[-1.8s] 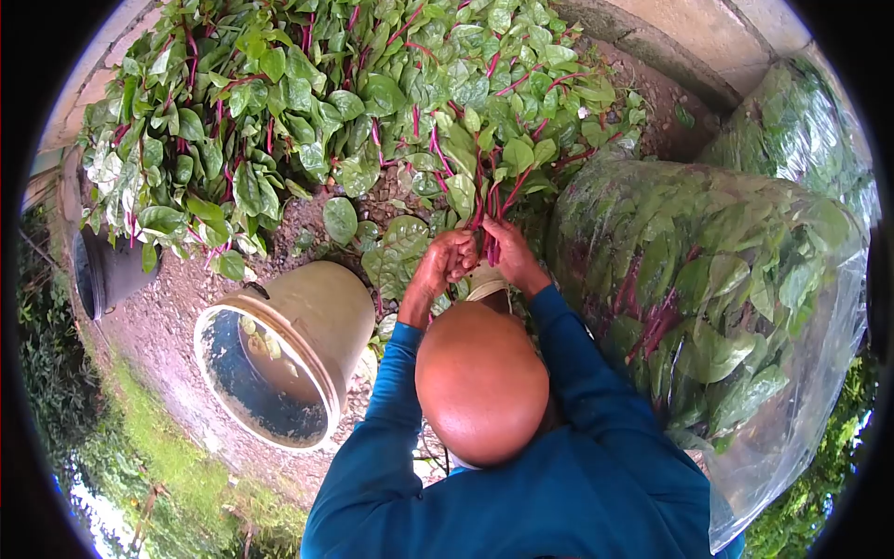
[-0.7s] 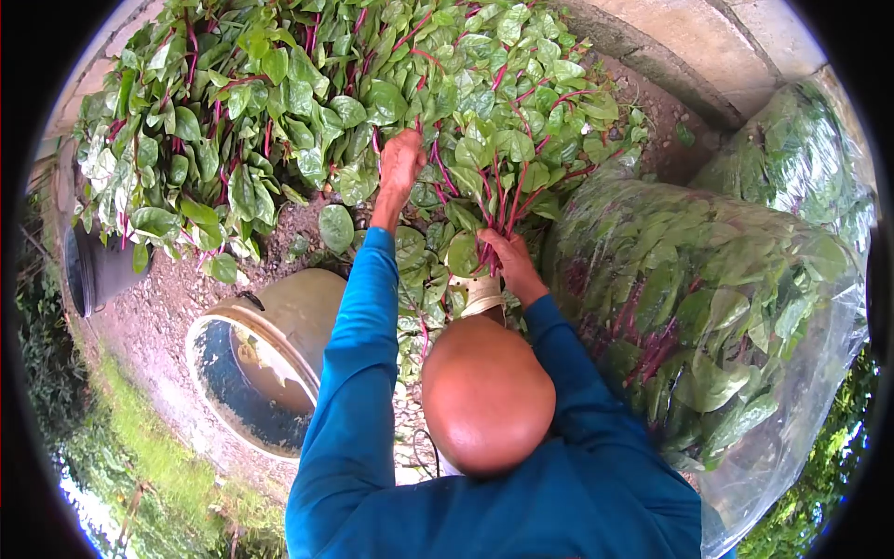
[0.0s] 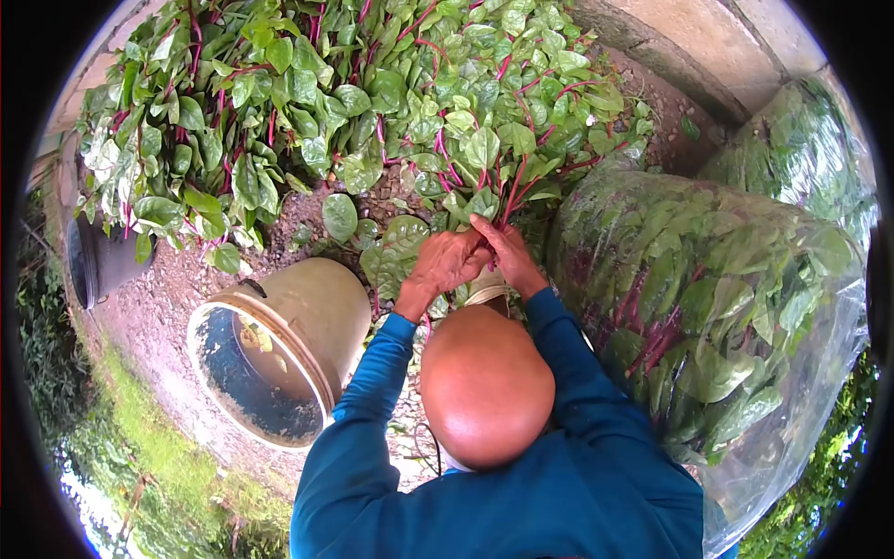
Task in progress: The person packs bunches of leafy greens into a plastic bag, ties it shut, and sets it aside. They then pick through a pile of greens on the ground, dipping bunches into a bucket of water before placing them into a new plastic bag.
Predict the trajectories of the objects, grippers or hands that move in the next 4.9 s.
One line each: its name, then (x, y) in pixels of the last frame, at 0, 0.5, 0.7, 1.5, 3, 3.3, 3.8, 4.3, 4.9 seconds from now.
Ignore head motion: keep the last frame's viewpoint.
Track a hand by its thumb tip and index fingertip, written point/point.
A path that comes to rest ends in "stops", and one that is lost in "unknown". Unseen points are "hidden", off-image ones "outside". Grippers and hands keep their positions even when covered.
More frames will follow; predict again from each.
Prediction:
bunch of red-stemmed leafy greens: (500, 179) (542, 182) (544, 182) (507, 191) (544, 208) (520, 188) (515, 180) (518, 188) (525, 193)
left hand: (480, 248)/(479, 244) (454, 145)/(438, 139) (458, 157)/(447, 154) (443, 185)/(464, 188) (443, 103)/(439, 109) (468, 189)/(462, 187) (491, 198)/(485, 205) (446, 153)/(435, 146) (418, 164)/(415, 171)
right hand: (478, 222)/(474, 233) (527, 215)/(519, 219) (533, 215)/(524, 217) (482, 228)/(486, 230) (528, 258)/(522, 256) (493, 226)/(500, 238) (491, 231)/(489, 239) (510, 215)/(496, 217) (512, 221)/(502, 226)

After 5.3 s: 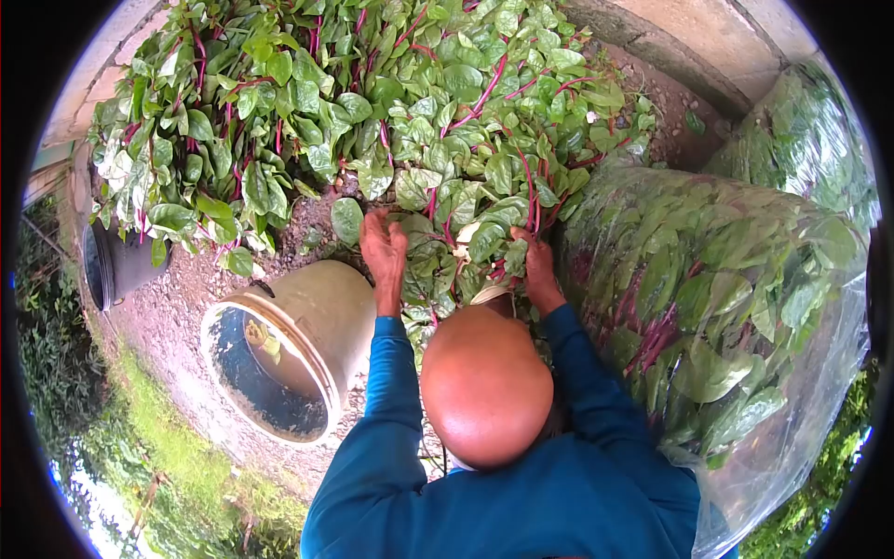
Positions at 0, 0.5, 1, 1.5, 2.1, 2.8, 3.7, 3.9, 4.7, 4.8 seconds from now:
left hand: (393, 222)/(387, 209) (440, 205)/(430, 202) (410, 208)/(412, 216) (367, 201)/(373, 206) (492, 238)/(488, 234) (403, 212)/(400, 203) (467, 211)/(469, 205) (423, 182)/(413, 169) (402, 169)/(402, 185) (395, 181)/(399, 196)

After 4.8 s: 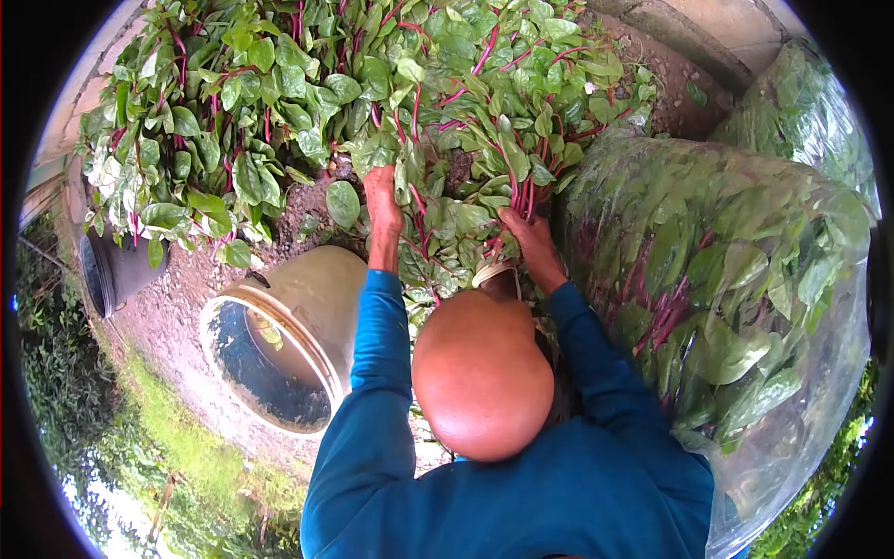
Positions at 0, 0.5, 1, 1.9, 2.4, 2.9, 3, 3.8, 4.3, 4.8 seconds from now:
left hand: (388, 160)/(393, 175) (449, 190)/(450, 205) (401, 219)/(430, 211) (337, 214)/(361, 211) (457, 210)/(459, 196) (464, 217)/(467, 220) (469, 212)/(475, 207) (480, 241)/(478, 226) (436, 325)/(420, 320) (475, 233)/(480, 219)
right hand: (505, 208)/(500, 208) (486, 218)/(481, 213) (501, 213)/(491, 210) (499, 210)/(489, 210) (495, 217)/(482, 209) (492, 216)/(478, 204) (492, 217)/(479, 204) (497, 214)/(480, 198) (505, 207)/(498, 185) (508, 196)/(492, 195)

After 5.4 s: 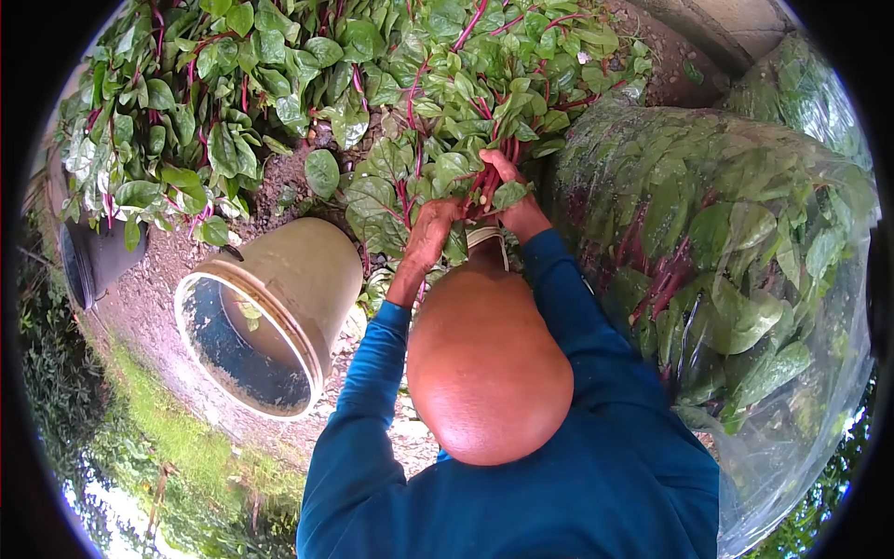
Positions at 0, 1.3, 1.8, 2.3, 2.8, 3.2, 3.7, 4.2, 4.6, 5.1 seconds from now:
bunch of red-stemmed leafy greens: (503, 126) (491, 141) (468, 139) (463, 150) (500, 155) (479, 156) (458, 153) (479, 178) (507, 150) (501, 166)
left hand: (459, 205)/(456, 215) (355, 211)/(371, 212) (424, 195)/(447, 202) (474, 201)/(465, 194) (370, 150)/(352, 146) (454, 186)/(446, 179) (481, 209)/(466, 196) (367, 220)/(365, 211) (435, 230)/(424, 212) (411, 174)/(404, 170)
right hand: (490, 154)/(478, 160) (482, 174)/(478, 178) (469, 188)/(458, 178) (475, 178)/(462, 174) (497, 163)/(490, 190) (485, 181)/(478, 169) (505, 170)/(473, 172) (515, 163)/(487, 158) (542, 149)/(518, 141) (510, 176)/(496, 183)

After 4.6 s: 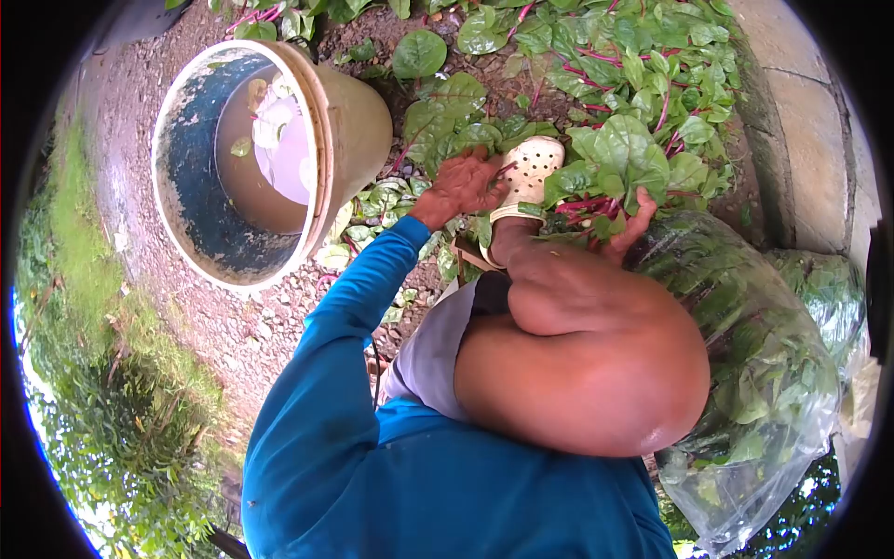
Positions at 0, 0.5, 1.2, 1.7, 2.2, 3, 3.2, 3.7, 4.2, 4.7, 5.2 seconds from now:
bunch of red-stemmed leafy greens: (615, 168) (593, 173) (599, 171) (604, 168) (605, 133) (608, 127) (607, 129) (613, 163) (616, 165) (615, 160) (609, 161)
left hand: (495, 181)/(495, 159) (529, 121)/(521, 112) (647, 15)/(642, 11) (645, 90)/(641, 72) (599, 59)/(593, 55) (552, 172)/(573, 157) (559, 174)/(576, 155) (592, 53)/(589, 51) (628, 36)/(621, 17) (616, 47)/(608, 37) (631, 56)/(600, 41)
right hand: (644, 190)/(626, 168) (597, 187)/(576, 182) (591, 189)/(567, 183) (591, 190)/(573, 185) (598, 153)/(586, 149) (589, 168)/(588, 137) (577, 174)/(589, 142) (612, 191)/(585, 168) stops

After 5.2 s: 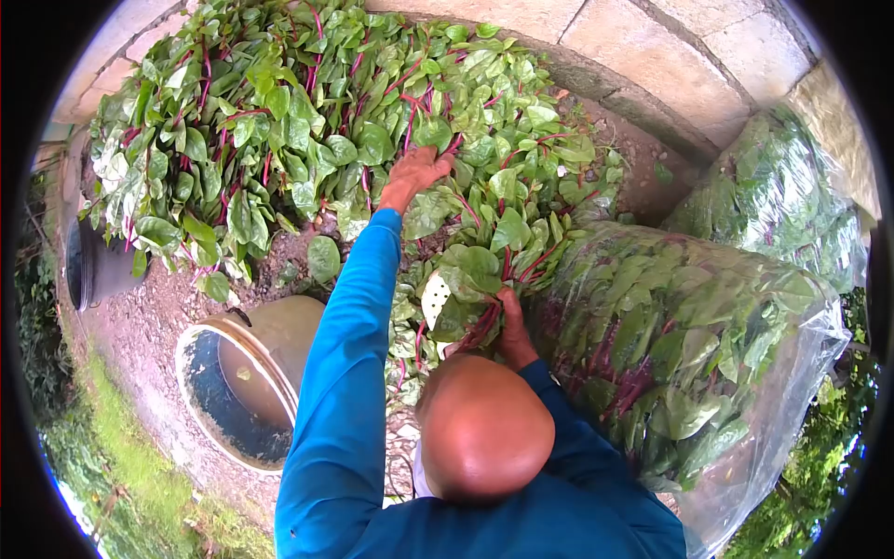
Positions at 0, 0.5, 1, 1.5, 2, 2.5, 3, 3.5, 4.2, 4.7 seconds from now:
bunch of red-stemmed leafy greens: (492, 259) (483, 240) (470, 229) (461, 223) (448, 221) (411, 217) (406, 216) (385, 237) (152, 390) (236, 359)
left hand: (454, 156)/(433, 156) (371, 201)/(358, 203) (441, 290)/(437, 273) (436, 262)/(430, 264) (431, 258)/(405, 247) (420, 253)/(406, 248) (423, 241)/(431, 248) (392, 264)/(401, 250) (191, 436)/(181, 414) (271, 388)/(264, 368)
right hand: (506, 286)/(480, 281) (482, 277)/(476, 263) (457, 273)/(460, 274) (447, 271)/(457, 275) (421, 284)/(454, 271) (407, 296)/(428, 254) (408, 302)/(426, 256) (460, 279)/(452, 262) (473, 301)/(467, 293) (499, 329)/(490, 319)

